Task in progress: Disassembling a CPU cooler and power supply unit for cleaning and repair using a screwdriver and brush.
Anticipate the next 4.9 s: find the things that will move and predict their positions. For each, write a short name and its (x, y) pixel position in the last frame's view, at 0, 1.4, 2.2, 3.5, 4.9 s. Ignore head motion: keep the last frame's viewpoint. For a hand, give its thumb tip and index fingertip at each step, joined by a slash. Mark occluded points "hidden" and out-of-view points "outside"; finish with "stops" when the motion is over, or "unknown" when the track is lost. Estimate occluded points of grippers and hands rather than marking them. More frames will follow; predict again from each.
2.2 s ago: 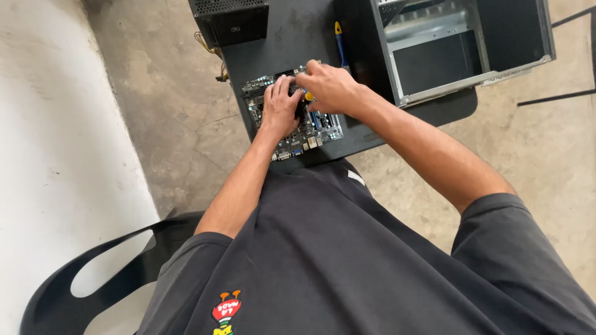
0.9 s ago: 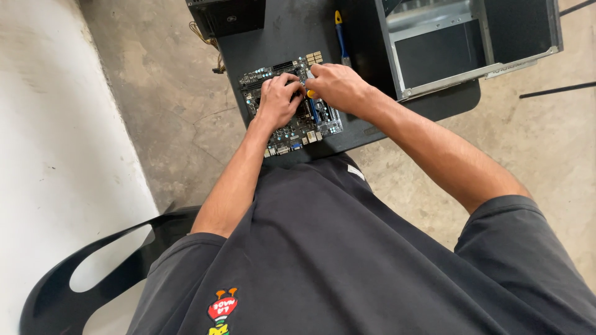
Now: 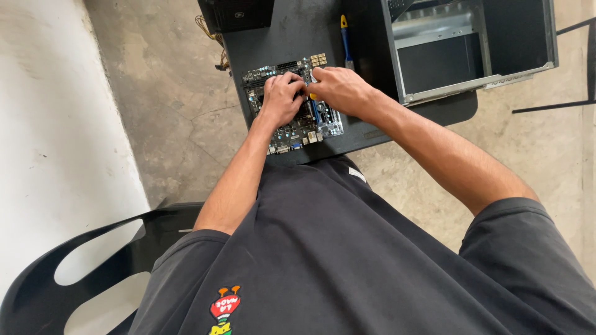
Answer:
left hand: (303, 96)/(303, 95) (299, 111)/(301, 79) stops
right hand: (315, 100)/(314, 91) (304, 90)/(316, 85) (305, 94)/(320, 92) (319, 85)/(323, 88) (312, 91)/(322, 88)

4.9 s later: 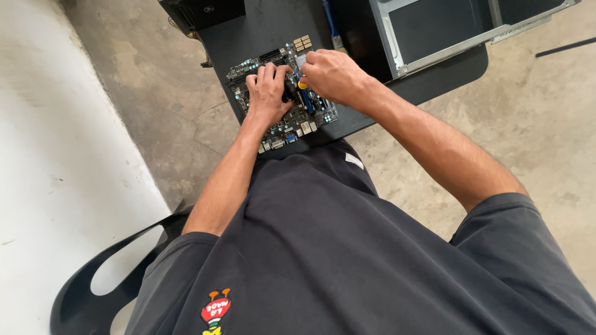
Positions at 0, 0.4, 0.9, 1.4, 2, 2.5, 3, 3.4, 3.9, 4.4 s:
yellow-handled screwdriver: (303, 85) (302, 84) hidden hidden (341, 88) stops
small screw: hidden hidden hidden hidden hidden (290, 88) (288, 93) (284, 87) outside outside
left hand: (290, 103)/(287, 71) (289, 102)/(287, 71) (288, 99)/(284, 70) (290, 98)/(284, 67) (291, 102)/(284, 66) (290, 102)/(280, 63) (287, 104)/(281, 63) (287, 103)/(280, 62) (289, 107)/(279, 67) (270, 91)/(281, 68)
right hand: (300, 80)/(311, 75) (299, 81)/(311, 75) (288, 86)/(285, 83) (299, 72)/(303, 75) (344, 108)/(350, 93) (295, 87)/(287, 83) (289, 94)/(285, 89) (286, 85)/(285, 84) outside outside

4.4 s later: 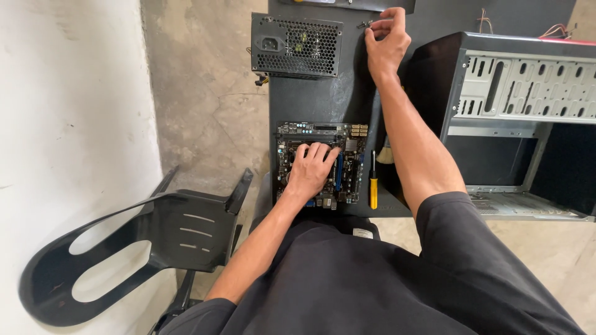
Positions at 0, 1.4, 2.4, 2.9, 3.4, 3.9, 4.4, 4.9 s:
CPU cooler with black fan: (317, 164) (314, 162) (327, 152) (346, 145) (371, 147) (380, 121) (373, 108) (371, 105)
left hand: (315, 160)/(335, 148) (305, 181)/(310, 145) (325, 175)/(322, 125) (344, 178)/(344, 123) (365, 175)/(371, 128) (384, 146)/(376, 98) (375, 131)/(370, 81) (379, 131)/(365, 80)
right hand: (370, 30)/(381, 18) (331, 178)/(329, 146) (342, 177)/(356, 141) (363, 161)/(380, 132) (346, 113)/(347, 111) (350, 85)/(350, 87) (339, 68)/(338, 76) (341, 81)/(340, 93)

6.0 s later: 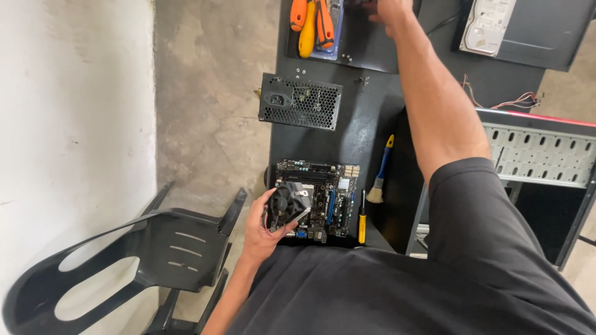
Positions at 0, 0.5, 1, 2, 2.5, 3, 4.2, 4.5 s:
CPU cooler with black fan: (288, 206) (287, 204) (275, 205) (247, 226) (238, 234) (239, 237) stops
left hand: (295, 222)/(275, 191) (297, 220)/(272, 187) (288, 222)/(261, 191) (259, 243)/(230, 217) (251, 250)/(220, 226) (252, 252)/(222, 227) (250, 254)/(224, 228) (247, 255)/(221, 228)
right hand: outside outside (364, 20)/(371, 17) (311, 201)/(319, 186) (315, 199)/(321, 186) (315, 198)/(319, 194) (295, 192)/(321, 186) (303, 196)/(329, 182)

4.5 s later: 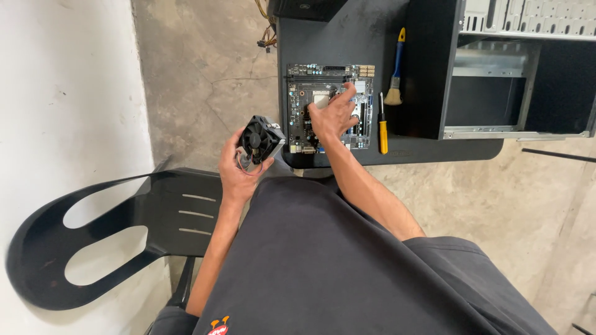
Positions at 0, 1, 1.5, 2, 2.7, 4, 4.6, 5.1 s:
CPU cooler with black fan: (260, 140) (285, 127) (277, 128) (263, 167) (284, 124) (272, 134) (275, 132) (272, 122)
motherboard: (330, 109) (330, 109) (330, 109) (330, 109) (330, 109) (335, 106) (335, 109) (367, 111)
square silver CPU chip: (321, 100) (327, 108) outside outside hidden hidden hidden hidden
left hand: (274, 159)/(243, 129) (292, 143)/(270, 108) (285, 143)/(262, 116) (280, 178)/(244, 161) (293, 139)/(266, 110) (283, 151)/(253, 121) (284, 149)/(258, 117) (281, 138)/(254, 108)
right hand: (319, 110)/(346, 86) (323, 115)/(346, 98) outside outside (367, 105)/(379, 94) (360, 139)/(377, 122) (367, 133)/(372, 131) (405, 134)/(403, 122)

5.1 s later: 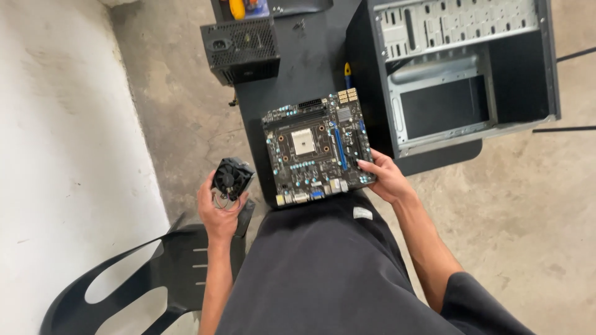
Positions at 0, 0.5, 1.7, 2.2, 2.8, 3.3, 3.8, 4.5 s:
CPU cooler with black fan: (231, 179) (277, 161) (315, 231) (319, 223) (313, 195) (295, 196) (275, 219) (310, 169)
motherboard: (317, 149) outside outside outside outside hidden hidden hidden
metal cooler backplate: hidden (282, 148) (282, 148) (282, 148) (282, 148) (282, 148) (287, 146) outside
left hand: (243, 190)/(211, 171) (290, 173)/(260, 158) (330, 232)/(299, 233) (337, 225)/(303, 226) (326, 204)/(298, 195) (306, 205)/(278, 194) (288, 228)/(257, 219) (320, 178)/(296, 163)
right hand: (356, 162)/(353, 151) (526, 1)/outside outside unknown

